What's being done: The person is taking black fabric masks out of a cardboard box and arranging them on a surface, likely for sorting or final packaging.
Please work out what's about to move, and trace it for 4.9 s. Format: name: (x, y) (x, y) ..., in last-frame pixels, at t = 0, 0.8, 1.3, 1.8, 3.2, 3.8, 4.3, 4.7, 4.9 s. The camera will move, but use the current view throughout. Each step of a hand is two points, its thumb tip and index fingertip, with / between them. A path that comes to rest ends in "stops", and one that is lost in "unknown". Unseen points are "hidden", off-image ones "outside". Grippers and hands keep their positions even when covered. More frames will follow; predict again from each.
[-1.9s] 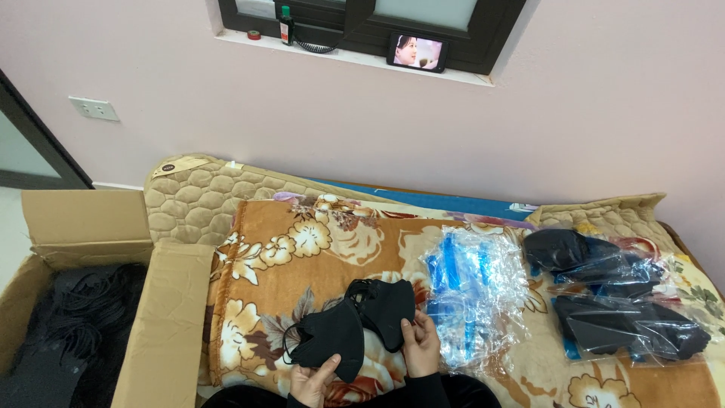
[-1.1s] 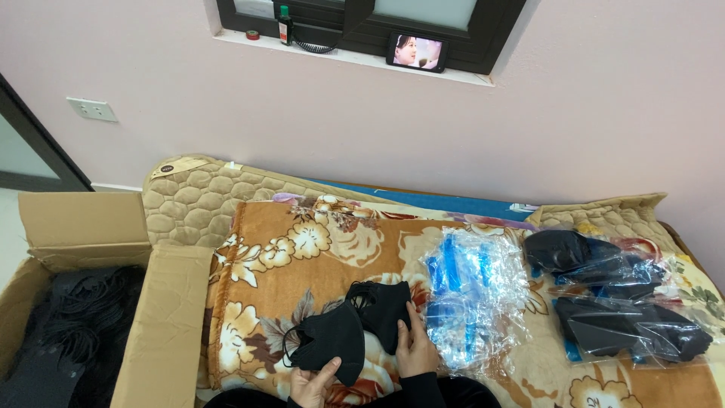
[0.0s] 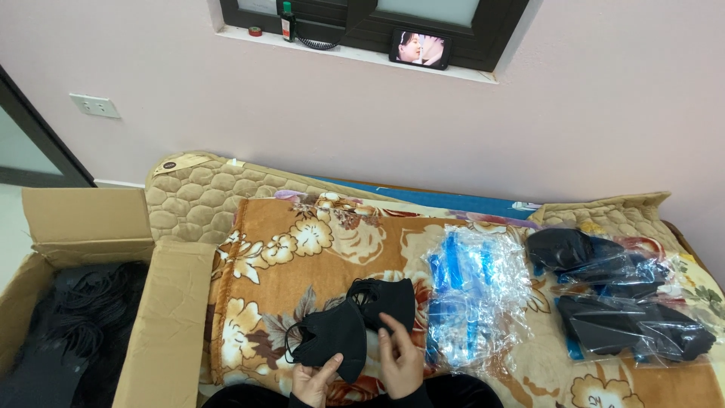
black fabric mask: hidden (334, 334) (337, 331) (384, 316) (386, 302) (385, 304) stops
left hand: (336, 359)/(334, 362) (336, 357)/(328, 369) (336, 358)/(335, 359) (334, 359)/(328, 370) (329, 360)/(318, 369) (332, 359)/(318, 378) (334, 357)/(329, 378) (334, 359)/(329, 375) (335, 360)/(331, 370)
right hand: (381, 335)/(382, 318) (357, 353)/(366, 338) (354, 359)/(361, 351) (398, 340)/(400, 332) (370, 332)/(377, 301) (365, 334)/(369, 306) (361, 348)/(363, 325) (353, 354)/(360, 353) (349, 362)/(352, 353)

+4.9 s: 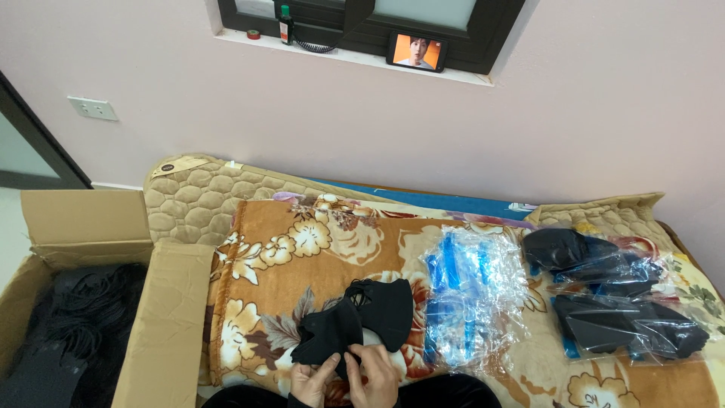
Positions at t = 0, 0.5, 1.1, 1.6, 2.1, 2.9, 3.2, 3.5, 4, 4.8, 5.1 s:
black fabric mask: (334, 331) (335, 331) (386, 311) (384, 310) (384, 311) (387, 307) (387, 307) (387, 307) (387, 307) hidden hidden
black fabric mask: hidden hidden hidden hidden hidden hidden hidden (332, 334) (335, 330) (387, 305) (386, 311)
left hand: (335, 360)/(331, 370) (332, 358)/(332, 358) (330, 358)/(316, 375) (331, 359)/(324, 367) (332, 361)/(329, 362) (333, 354)/(316, 379) (333, 355)/(318, 381) (333, 355)/(323, 376) (335, 359)/(326, 374) (327, 357)/(313, 367) (327, 358)/(308, 374)
right hand: (349, 360)/(351, 351) (365, 352)/(365, 342) (405, 320)/(406, 316) (402, 323)/(410, 308) (401, 324)/(407, 309) (374, 339)/(371, 329) (365, 346)/(365, 330) (360, 354)/(364, 331) (356, 355)/(360, 352) (411, 318)/(410, 315) (406, 322)/(411, 311)

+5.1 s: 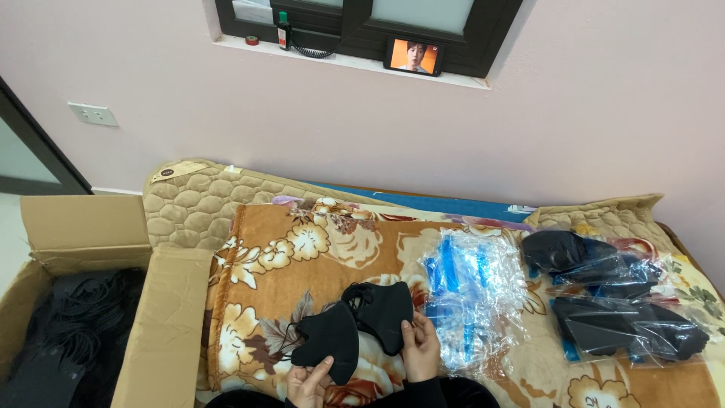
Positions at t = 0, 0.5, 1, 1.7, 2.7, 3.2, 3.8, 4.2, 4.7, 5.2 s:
black fabric mask: hidden hidden hidden hidden (333, 339) (335, 333) (336, 329) (386, 311) stops
left hand: (326, 362)/(308, 377) (328, 363)/(320, 369) (329, 364)/(307, 380) (331, 361)/(313, 380) (332, 361)/(318, 379) (330, 362)/(307, 385) (331, 361)/(321, 376) (327, 363)/(320, 365) stops
right hand: (405, 325)/(410, 314) (403, 327)/(407, 308) (401, 328)/(406, 309) (402, 326)/(405, 309) (354, 357)/(365, 330) (351, 362)/(353, 356) (356, 366)/(350, 355) (409, 322)/(408, 319) (403, 323)/(414, 308) (369, 333)/(376, 303)

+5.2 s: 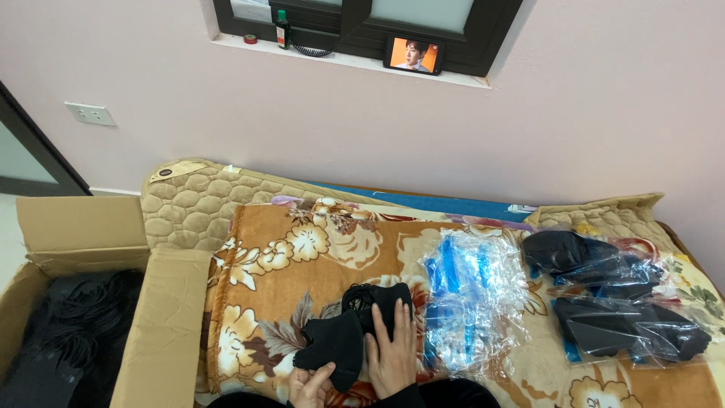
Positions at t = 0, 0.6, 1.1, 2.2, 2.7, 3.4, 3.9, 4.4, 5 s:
black fabric mask: hidden hidden (335, 342) (337, 337) (385, 317) (385, 317) (383, 312) (384, 314) (386, 317)
right hand: (369, 336)/(376, 306) (381, 340)/(380, 317) (357, 355)/(364, 333) (358, 357)/(360, 346) (403, 335)/(401, 328) (404, 326)/(414, 312) (384, 335)/(386, 315) (388, 334)/(390, 317) (351, 354)/(364, 332)

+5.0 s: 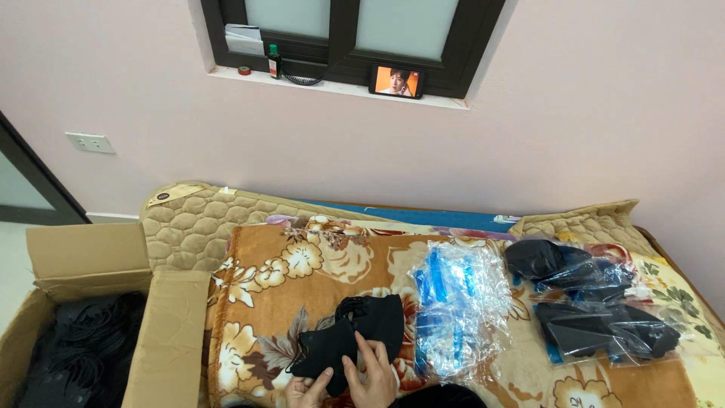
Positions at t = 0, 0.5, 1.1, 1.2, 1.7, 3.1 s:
black fabric mask: (327, 351) (328, 351) (328, 349) (329, 342) (380, 324) (375, 319)
right hand: (346, 360)/(359, 338) (344, 369)/(351, 364) (356, 367)/(353, 357) (355, 369)/(351, 358) (400, 333)/(402, 321) (372, 343)/(381, 315)

